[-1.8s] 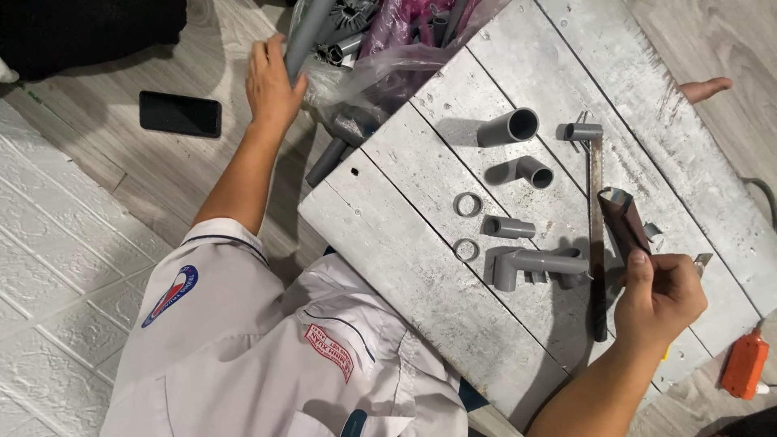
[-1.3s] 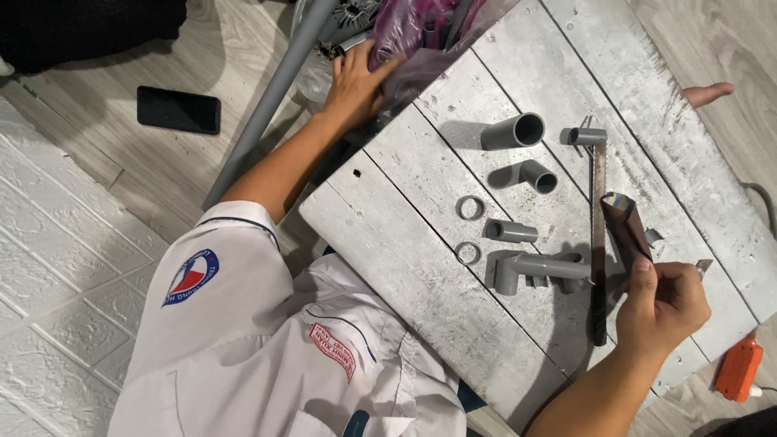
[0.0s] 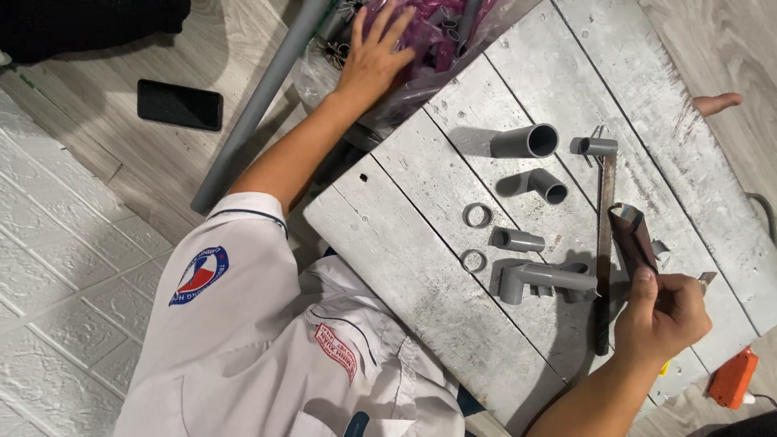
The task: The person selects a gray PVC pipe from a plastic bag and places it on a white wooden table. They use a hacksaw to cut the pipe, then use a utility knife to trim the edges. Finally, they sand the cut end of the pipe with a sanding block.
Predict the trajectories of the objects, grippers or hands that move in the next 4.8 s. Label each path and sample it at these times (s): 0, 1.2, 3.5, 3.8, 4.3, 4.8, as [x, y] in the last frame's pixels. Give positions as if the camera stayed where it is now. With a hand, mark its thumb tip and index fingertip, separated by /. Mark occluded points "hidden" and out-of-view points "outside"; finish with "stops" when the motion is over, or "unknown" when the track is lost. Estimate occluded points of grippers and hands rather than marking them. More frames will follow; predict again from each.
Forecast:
short gray PVC pipe: hidden [403, 43] [340, 24] [377, 28] [400, 23] [428, 21]
left hand: [399, 59]/[402, 64] [386, 72]/[385, 41] outside [379, 3]/outside [392, 50]/[389, 11] [422, 34]/[422, 12]
right hand: [648, 268]/[651, 291] [643, 267]/[650, 290] [635, 267]/[643, 285] stops

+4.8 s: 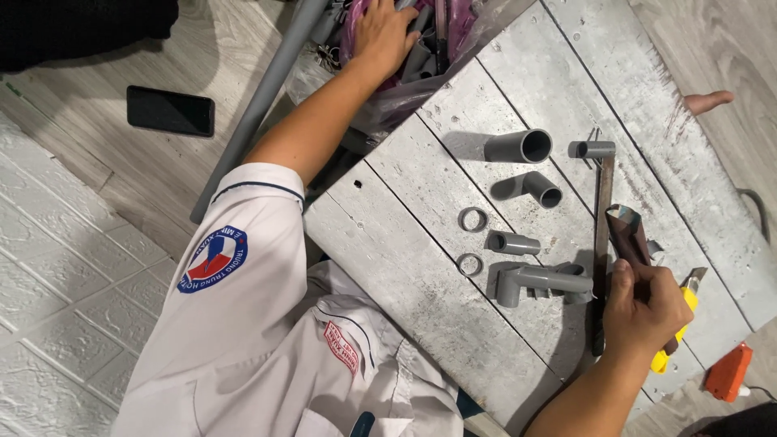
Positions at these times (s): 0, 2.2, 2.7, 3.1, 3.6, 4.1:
rusty saw blade with black taped handle: [602, 249] [602, 249] [594, 227] [636, 240] [664, 157] [657, 143]
steel saw blade with black taped handle: [441, 27] hidden hidden hidden [413, 96] [613, 201]
right hand: [624, 264]/[634, 280] [614, 269]/[634, 270] [590, 264]/[606, 258] [641, 286]/[642, 274] [696, 200]/[699, 188] [679, 177]/[693, 162]

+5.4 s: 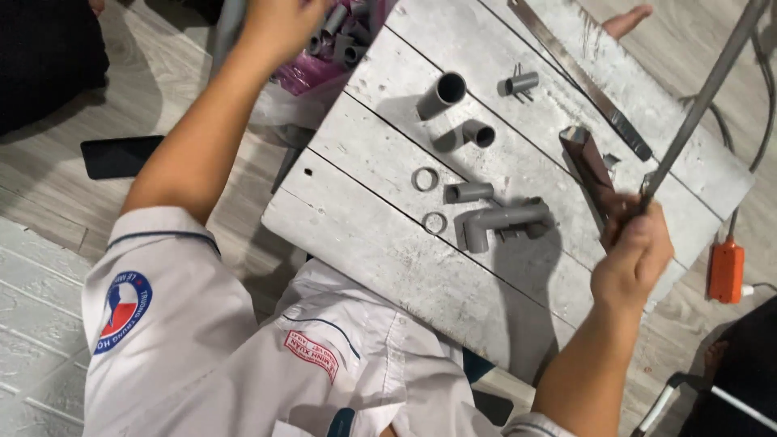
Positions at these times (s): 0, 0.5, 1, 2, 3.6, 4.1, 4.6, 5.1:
steel saw blade with black taped handle: [702, 103] [697, 219] [685, 223] [673, 202] [660, 181] [663, 179] [661, 182] [653, 175]
pink plastic bag of fittings: [328, 55] [336, 22] [332, 35] [333, 39] [334, 52] [312, 49] stops
left hand: outside [361, 81]/[363, 35] [327, 98]/[300, 46] [291, 86]/[272, 42] [358, 17]/outside unknown
right hand: [652, 218]/[612, 195] [668, 240]/[652, 250] [660, 242]/[648, 253] [642, 245]/[635, 258] [632, 236]/[631, 249] [635, 234]/[633, 249] [629, 236]/[629, 250] [627, 229]/[626, 247]

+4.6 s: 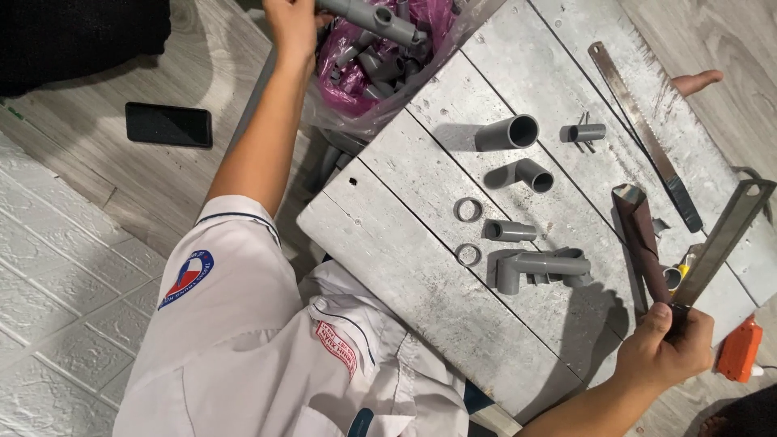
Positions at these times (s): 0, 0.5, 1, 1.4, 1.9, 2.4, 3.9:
steel saw blade with black taped handle: [716, 252] [709, 244] [696, 245] [695, 249] [687, 241] [685, 242] [675, 245]
pink plastic bag of fittings: [382, 58] [382, 58] [392, 55] [383, 72] [384, 68] [384, 68] [397, 69]
right hand: [671, 301]/[667, 315] [671, 294]/[665, 311] [660, 303]/[661, 309] [662, 294]/[661, 310] [654, 296]/[658, 308] stops

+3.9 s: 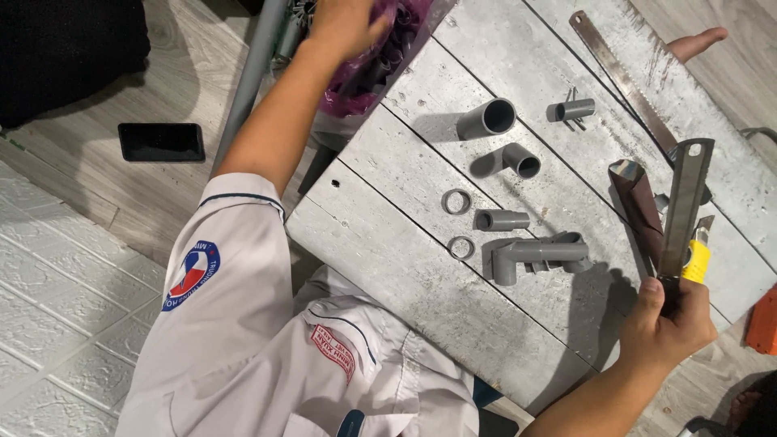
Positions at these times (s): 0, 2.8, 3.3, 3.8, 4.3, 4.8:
steel saw blade with black taped handle: [680, 221] [677, 211] [615, 223] [606, 217] [598, 212] [606, 215]
pink plastic bag of fittings: [374, 63] [368, 59] [368, 59] [368, 59] [368, 59] [371, 31]
right hand: [657, 276]/[663, 295] [657, 279]/[667, 277] [617, 278]/[644, 281] [611, 275]/[637, 272] stops

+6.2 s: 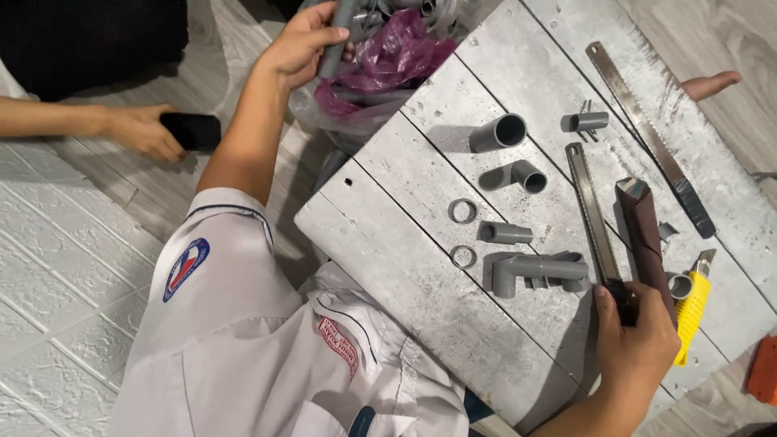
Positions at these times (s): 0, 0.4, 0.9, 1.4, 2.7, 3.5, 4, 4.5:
steel saw blade with black taped handle: [596, 228] [595, 234] [621, 255] [696, 336] [696, 336] [696, 336] [696, 336] [670, 341]
gray PVC pipe with slanted end: [339, 30] [326, 47] [633, 255] [727, 317] [649, 280] [639, 274] [618, 275] [606, 309]
gray PVC elbow and pipe assembly: [537, 267] [537, 267] [537, 267] [537, 267] [565, 273] [627, 210] [692, 236] [692, 236]
left hand: [345, 35]/[357, 6] [331, 11]/outside [598, 218]/[592, 187] [606, 196]/[615, 138] [603, 211]/[606, 196] [603, 206]/[609, 189] [597, 221]/[640, 187] [571, 252]/[606, 231]
right hand: [603, 293]/[629, 287] [600, 293]/[619, 296] [605, 280]/[652, 268] [645, 318]/[672, 300] [499, 274]/[544, 242] [573, 205]/[628, 156] [599, 239]/[652, 209] [595, 321]/[611, 308]

